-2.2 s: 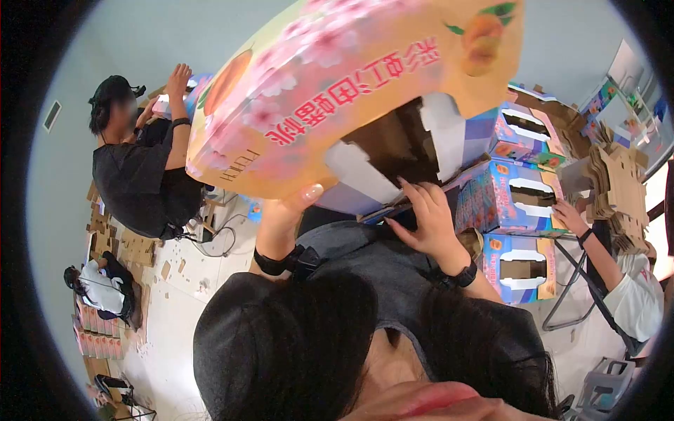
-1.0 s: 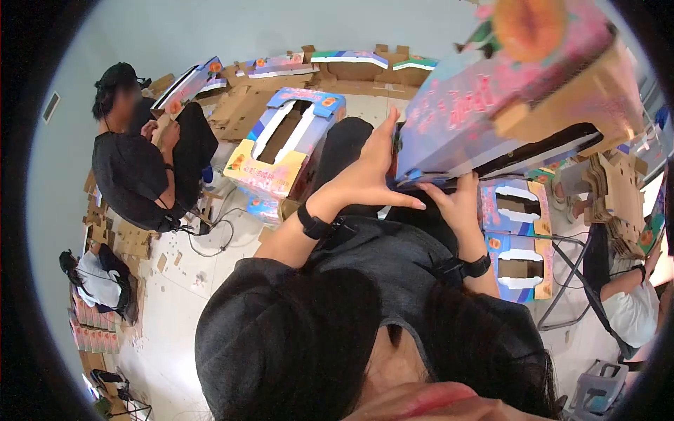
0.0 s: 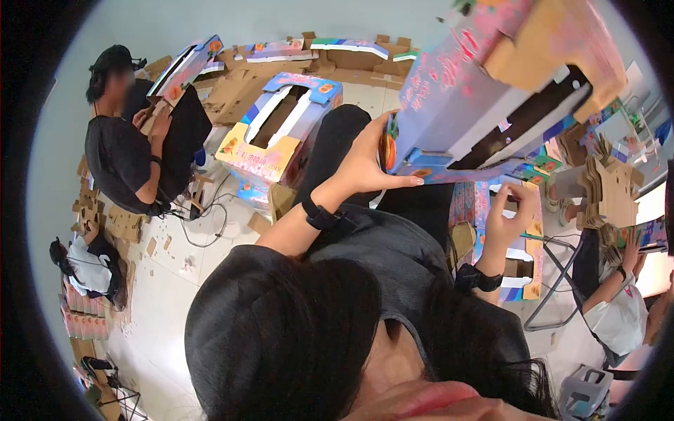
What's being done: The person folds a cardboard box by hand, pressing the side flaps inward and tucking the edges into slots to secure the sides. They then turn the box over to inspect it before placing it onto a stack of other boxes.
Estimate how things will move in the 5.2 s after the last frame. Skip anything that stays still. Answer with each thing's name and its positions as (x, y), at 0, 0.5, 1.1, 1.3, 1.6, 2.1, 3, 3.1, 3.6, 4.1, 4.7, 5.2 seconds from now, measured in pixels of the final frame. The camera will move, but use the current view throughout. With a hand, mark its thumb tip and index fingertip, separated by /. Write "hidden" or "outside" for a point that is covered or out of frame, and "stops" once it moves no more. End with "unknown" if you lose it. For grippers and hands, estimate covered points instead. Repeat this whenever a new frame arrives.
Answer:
colorful peach cardboard box: (495, 100) (457, 128) (465, 116) (456, 114) (459, 126) (452, 131) (454, 126) (465, 130) (541, 207) (517, 257) (516, 255) (513, 209)
left hand: (418, 182)/(397, 111) (377, 170)/(377, 138) (303, 150)/(343, 103) (367, 190)/(354, 116) (390, 183)/(358, 116) (389, 171)/(361, 118) (380, 178)/(379, 149) (360, 165)/(376, 150) (306, 139)/(331, 143) (319, 145)/(336, 146) (320, 149)/(335, 149) (325, 150)/(336, 148)
right hand: (499, 188)/(511, 184) (487, 195)/(481, 187) (491, 192)/(476, 175) (437, 195)/(436, 176) (432, 190)/(461, 169) (415, 213)/(441, 162) (403, 169)/(425, 164) (426, 175)/(449, 177) (550, 211)/(542, 222) (503, 254)/(509, 267) (485, 270)/(514, 267) (484, 226)/(511, 220)

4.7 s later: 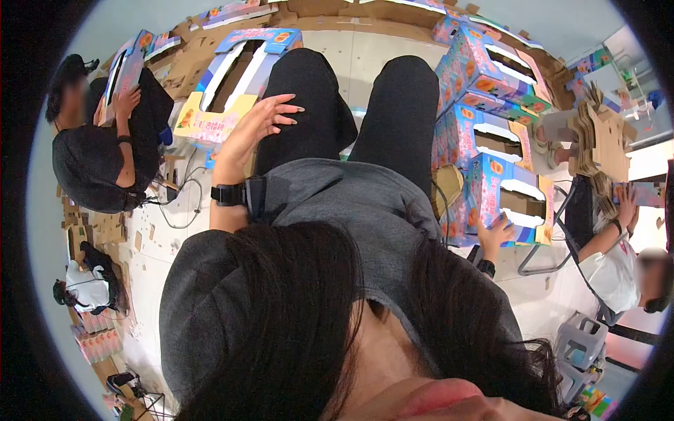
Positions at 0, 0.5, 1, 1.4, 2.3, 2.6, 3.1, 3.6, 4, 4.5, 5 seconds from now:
colorful peach cardboard box: (509, 200) (502, 151) (499, 143) (500, 143) (496, 135) stops
colorful peach cardboard box: (124, 72) (124, 72) (124, 72) (124, 72) (124, 72) (124, 72) (124, 72) (124, 72) (213, 63) (212, 51) outside
left hand: (272, 102)/(292, 99) (278, 102)/(293, 98) (279, 102)/(293, 98) (280, 101)/(293, 98) (281, 104)/(293, 100) (287, 111)/(294, 102) (300, 133)/(306, 114) (289, 133)/(296, 111) (225, 103)/(190, 68) (224, 89)/(196, 68) (282, 123)/(237, 83)
right hand: (476, 215)/(507, 213) (471, 168)/(500, 161) (469, 155)/(497, 149) (469, 158)/(496, 149) (462, 148)/(490, 132) (473, 106)/(484, 78) (388, 109)/(385, 83) unknown

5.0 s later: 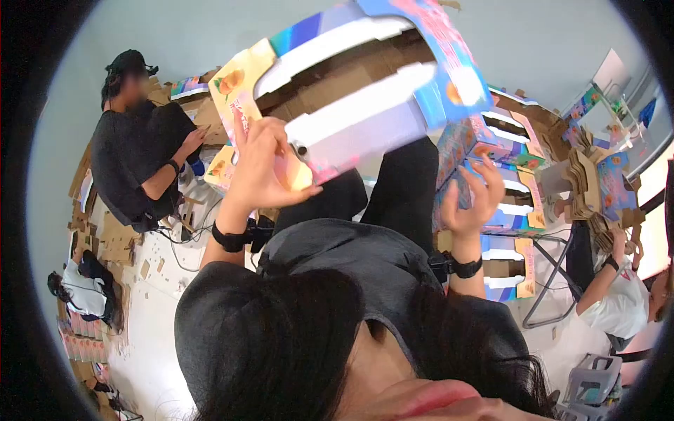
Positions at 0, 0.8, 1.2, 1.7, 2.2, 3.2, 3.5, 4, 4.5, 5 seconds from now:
colorful peach cardboard box: (348, 93) (368, 135) (362, 137) (375, 136) (362, 153) (319, 201) (364, 181) (513, 78) (369, 131) (370, 148)
left hand: (315, 185)/(285, 148) (352, 205)/(357, 139) (386, 215)/(400, 164) (340, 183)/(286, 154) (284, 200)/(275, 154) (251, 180)/(243, 134) (177, 184)/(203, 137) (235, 175)/(244, 142) (309, 213)/(303, 154) (322, 222)/(317, 166)
right hand: (454, 183)/(463, 170) (400, 160)/(417, 137) (398, 161)/(414, 141) (404, 175)/(421, 159) (402, 202)/(414, 181) (460, 253)/(477, 176) (487, 237)/(521, 181) (538, 164)/(548, 148) (447, 196)/(453, 173) (446, 210)/(448, 178)

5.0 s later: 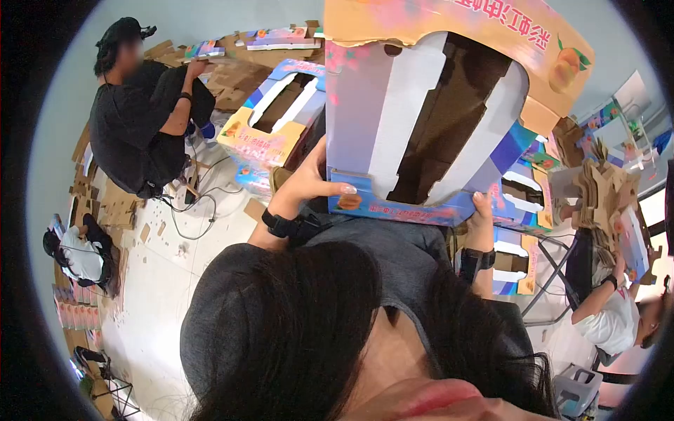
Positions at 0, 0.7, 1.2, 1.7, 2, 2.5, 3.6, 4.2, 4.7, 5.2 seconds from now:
colorful peach cardboard box: (442, 116) (452, 115) (448, 105) (453, 106) (448, 112) (497, 130) (509, 171) (487, 150) (431, 141) (413, 133)
left hand: (349, 192)/(347, 134) (342, 222)/(348, 150) (343, 196)/(313, 110) (345, 197)/(324, 108) (348, 217)/(336, 123) (374, 233)/(374, 123) (379, 223)/(384, 138) (366, 219)/(372, 142) (349, 219)/(354, 157) (269, 138)/(296, 97)
right hand: (472, 195)/(474, 164) (471, 207)/(469, 172) (466, 200)/(470, 168) (474, 195)/(473, 166) (469, 203)/(470, 171) (574, 245)/(566, 195) (579, 240)/(577, 206) (514, 222)/(518, 195) (464, 257)/(477, 190) (462, 244)/(477, 177)

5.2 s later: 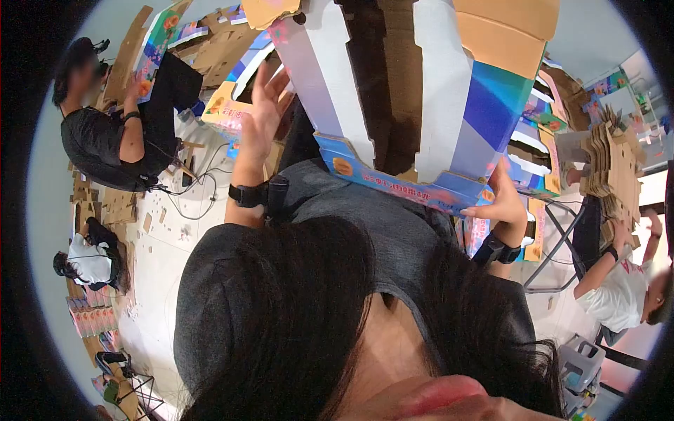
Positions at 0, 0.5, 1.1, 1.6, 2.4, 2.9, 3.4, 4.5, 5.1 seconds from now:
colorful peach cardboard box: (405, 89) (351, 85) (319, 86) (313, 80) (315, 76) (370, 78) (396, 88) (399, 91) (402, 109)
left hand: (239, 111)/(271, 63) (149, 112)/(149, 85) (217, 91)/(184, 77) (193, 97)/(181, 88) (190, 100)/(189, 95) (192, 95)/(196, 78) (170, 128)/(240, 73) (172, 136)/(226, 89) (170, 142)/(232, 80)
right hand: (466, 213)/(481, 137) (459, 190)/(485, 89) (433, 175)/(478, 87) (452, 121)/(480, 84) (403, 161)/(417, 112) (483, 171)/(500, 128) (541, 145)/(530, 131) (570, 200)/(554, 159) (571, 181)/(559, 145)

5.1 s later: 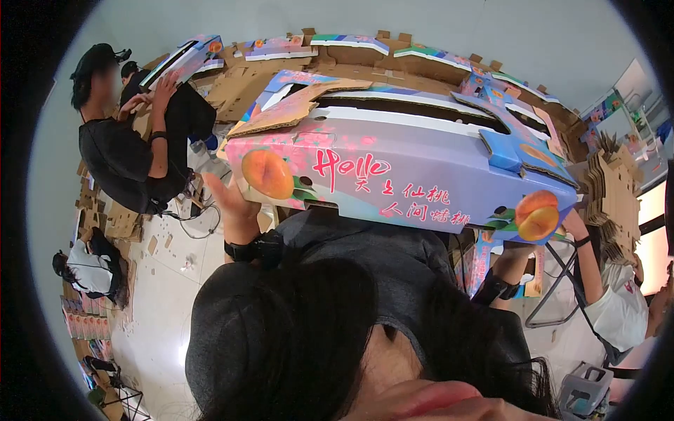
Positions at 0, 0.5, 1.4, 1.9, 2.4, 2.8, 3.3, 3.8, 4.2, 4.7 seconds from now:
colorful peach cardboard box: (400, 163) (382, 169) (393, 149) (402, 157) (398, 156) (406, 124) (396, 128) (340, 124) (396, 121) (456, 127)
left hand: (195, 179)/(251, 126) (171, 205)/(206, 140) (199, 169)/(237, 126) (254, 144)/(295, 161) (278, 151)/(295, 165) (316, 188)/(307, 187) (313, 166)/(330, 146) (238, 183)/(260, 142) (286, 145)/(304, 114) (380, 133)/(355, 80)
right hand: (561, 216)/(550, 183) (549, 207)/(540, 180) (555, 205)/(544, 174) (510, 194)/(506, 169) (499, 194)/(490, 189) (494, 203)/(482, 193) (487, 204)/(480, 196) (438, 226)/(443, 206) (497, 234)/(492, 214) (489, 241)/(495, 208)

